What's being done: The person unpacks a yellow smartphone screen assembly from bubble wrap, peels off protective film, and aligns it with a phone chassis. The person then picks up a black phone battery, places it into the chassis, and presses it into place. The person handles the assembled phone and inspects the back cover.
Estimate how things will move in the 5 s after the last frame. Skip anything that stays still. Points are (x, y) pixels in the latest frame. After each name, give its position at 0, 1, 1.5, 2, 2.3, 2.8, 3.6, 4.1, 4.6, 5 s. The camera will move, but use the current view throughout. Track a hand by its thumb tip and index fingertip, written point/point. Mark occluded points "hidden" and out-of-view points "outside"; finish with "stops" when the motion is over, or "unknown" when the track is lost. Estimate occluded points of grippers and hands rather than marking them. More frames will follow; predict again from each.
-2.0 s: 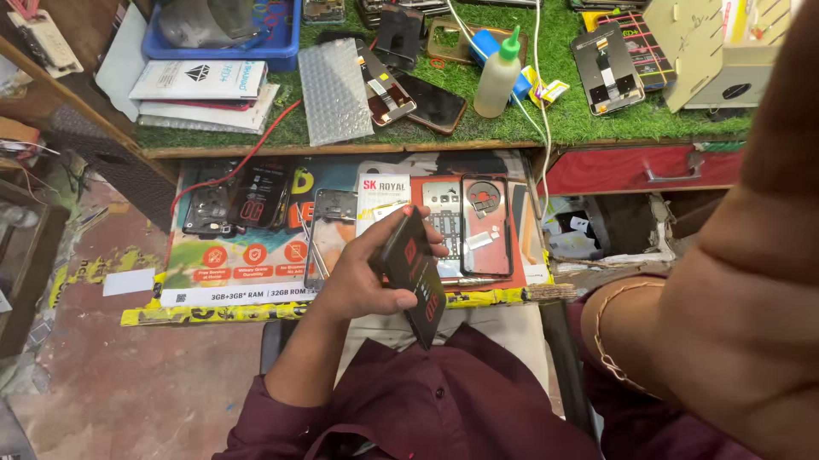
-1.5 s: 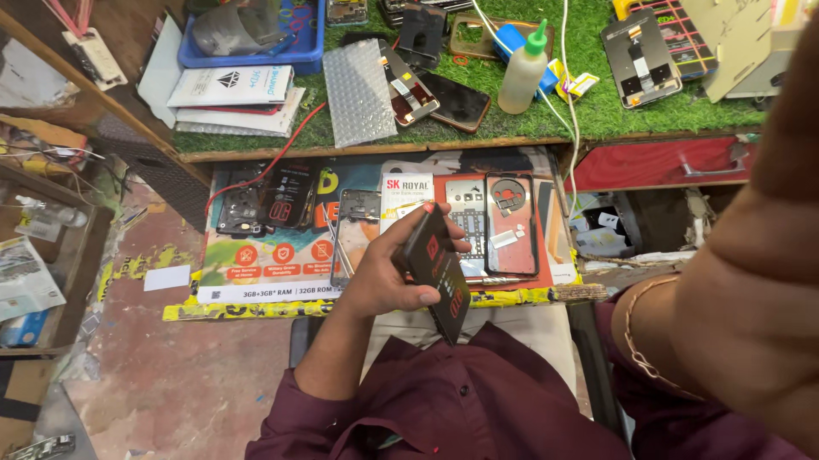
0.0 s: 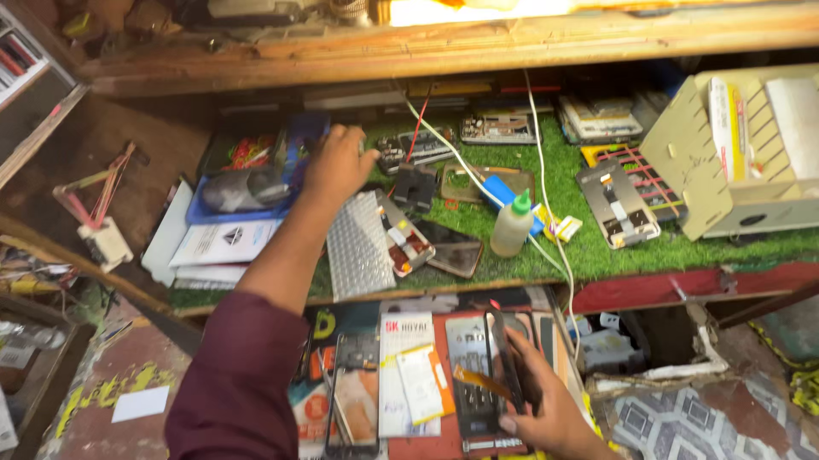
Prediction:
black smartphone chassis with screen: (505, 362) (527, 377) (522, 381) (524, 403) (528, 406) (486, 373) (475, 360) (429, 347) (419, 343) (417, 348)
left hand: (374, 156)/(361, 142) (373, 98)/(372, 83) (378, 226)/(380, 218) unknown
right hand: (507, 420)/(510, 335) (530, 384)/(518, 355) (519, 441)/(520, 350) outside/(521, 369) outside/(516, 366) (506, 408)/(459, 375) (509, 348)/(479, 352) (478, 384)/(467, 350) (465, 409)/(469, 386) (461, 413)/(464, 389)

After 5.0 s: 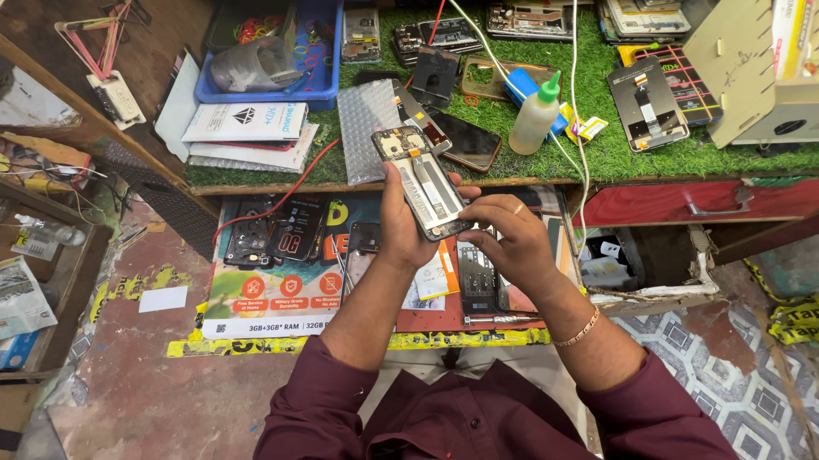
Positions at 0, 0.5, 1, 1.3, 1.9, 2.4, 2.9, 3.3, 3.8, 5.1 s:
black smartphone chassis with screen: (422, 181) (422, 184) (421, 184) (419, 184) (418, 179) (471, 193) (470, 196) (473, 195) (473, 195) (483, 196)
left hand: (382, 167)/(440, 165) (379, 168)/(446, 176) (379, 171)/(448, 177) (380, 174)/(448, 178) (383, 173)/(448, 172) (451, 208)/(488, 198) (448, 217)/(490, 201) (452, 217)/(485, 196) (460, 221)/(488, 190) (477, 231)/(491, 182)
right hand: (461, 240)/(466, 215) (463, 238)/(467, 218) (462, 235)/(467, 217) (463, 234)/(464, 219) (461, 236)/(461, 222) (472, 222)/(492, 195) (473, 218)/(486, 184) (474, 217)/(485, 179) (476, 217)/(486, 182) (485, 214)/(496, 187)

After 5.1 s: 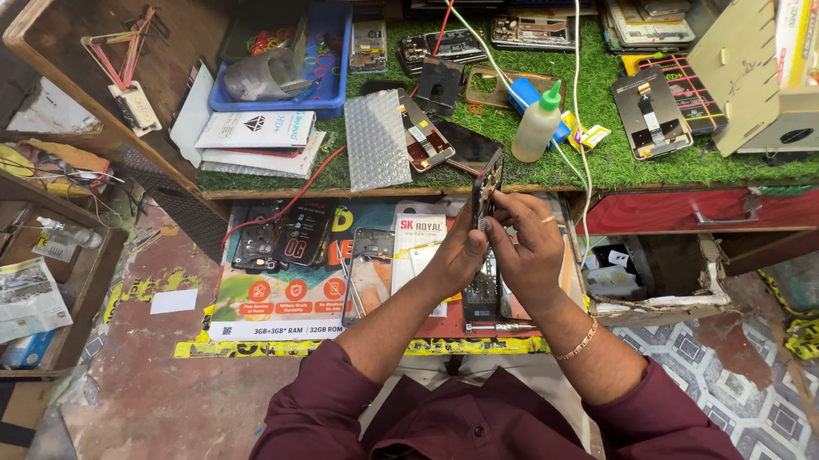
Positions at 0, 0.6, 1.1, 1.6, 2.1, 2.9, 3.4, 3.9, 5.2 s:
black smartphone chassis with screen: (485, 202) (493, 208) (474, 220) (474, 226) (485, 229) (483, 229) (494, 222) (498, 223) (494, 213)
left hand: (479, 236)/(494, 189) (484, 231)/(494, 193) (477, 206)/(478, 190) (478, 220)/(465, 174) (485, 229)/(473, 177) (483, 227)/(473, 178) (485, 229)/(475, 171) (481, 227)/(483, 179) (491, 238)/(488, 205)
right hand: (487, 220)/(497, 193) (497, 218)/(501, 197) (486, 215)/(486, 202) (490, 223)/(507, 186) (496, 221)/(501, 203) (489, 223)/(496, 206) (508, 203)/(512, 186) (508, 206)/(513, 186) (493, 212)/(510, 177)

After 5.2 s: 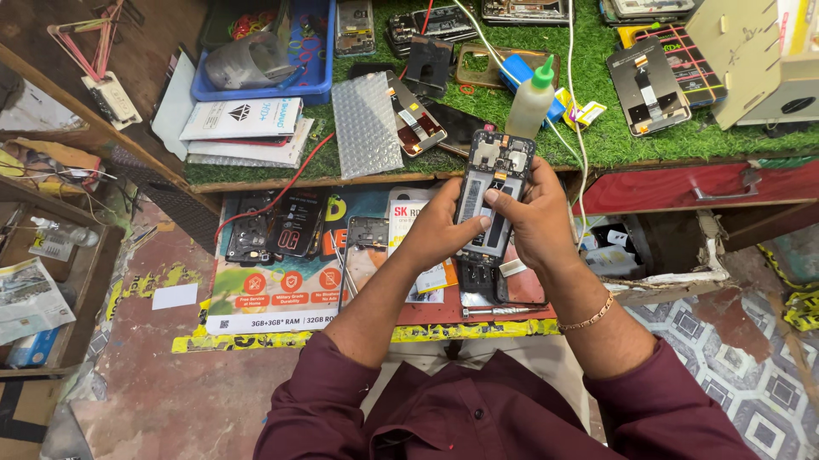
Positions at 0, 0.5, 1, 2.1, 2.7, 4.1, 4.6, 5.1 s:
black smartphone chassis with screen: (490, 195) (486, 199) (490, 201) (486, 202) (481, 201) (401, 160) (431, 170) (432, 174)
white and orange phone battery: (431, 264) (431, 264) (431, 264) (431, 264) (431, 264) (439, 259) (472, 151) (458, 199)
left hand: (487, 221)/(484, 187) (488, 210)/(483, 188) (490, 214)/(483, 192) (485, 203)/(479, 194) (481, 201)/(475, 187) (397, 156)/(395, 141) (433, 166)/(432, 158) (427, 167)/(433, 162)
right hand: (489, 194)/(505, 157) (493, 191)/(490, 174) (501, 188)/(497, 177) (492, 190)/(489, 179) (495, 188)/(488, 178) (445, 266)/(440, 255) (495, 148)/(471, 139) (473, 195)/(462, 190)

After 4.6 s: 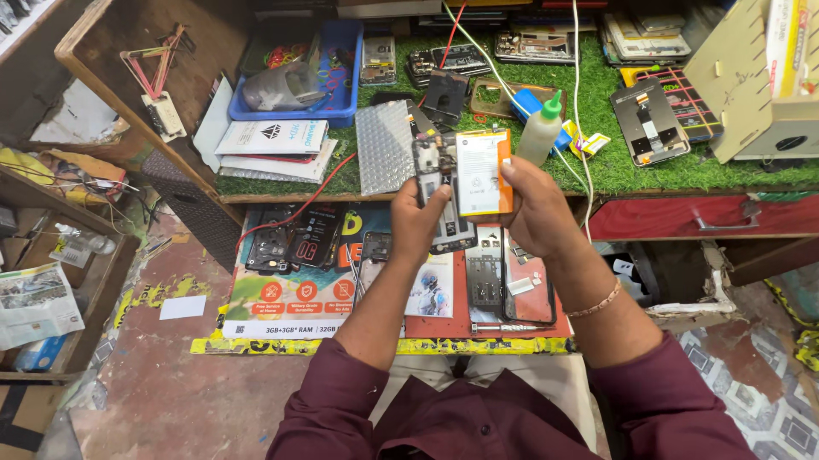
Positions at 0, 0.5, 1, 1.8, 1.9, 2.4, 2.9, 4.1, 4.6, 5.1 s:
black smartphone chassis with screen: (444, 192) (444, 196) (459, 199) (453, 193) (457, 194) (475, 203) (479, 208) (463, 201) stops
white and orange phone battery: (484, 172) (468, 218) (460, 212) (457, 206) (460, 209) (475, 219) (476, 224) (466, 215) stops
left hand: (445, 188)/(444, 181) (440, 189)/(445, 186) (448, 190)/(456, 185) (449, 196)/(448, 181) (454, 199)/(451, 182) (473, 215)/(465, 193) (475, 217)/(468, 195) (451, 193)/(464, 183) (461, 199)/(469, 178) (456, 196)/(469, 177)
right hand: (503, 172)/(482, 164) (482, 217)/(471, 212) (474, 213)/(479, 195) (467, 213)/(483, 175) (471, 209)/(486, 171) (486, 197)/(496, 167) (494, 197)/(498, 182) (477, 202)/(477, 177) (473, 203)/(487, 177) (470, 206)/(479, 182)

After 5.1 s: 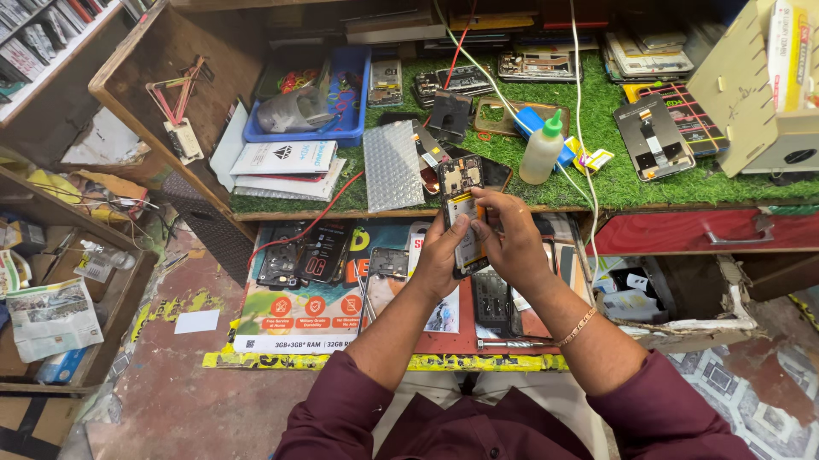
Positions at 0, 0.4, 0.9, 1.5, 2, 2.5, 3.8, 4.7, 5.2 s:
left hand: (459, 215)/(472, 197) (446, 210)/(476, 199) (465, 220)/(462, 181) (480, 240)/(454, 179) stops
right hand: (473, 224)/(481, 201) (456, 247)/(467, 194) (471, 240)/(472, 193) (484, 231)/(488, 209) (484, 234)/(492, 211) stops

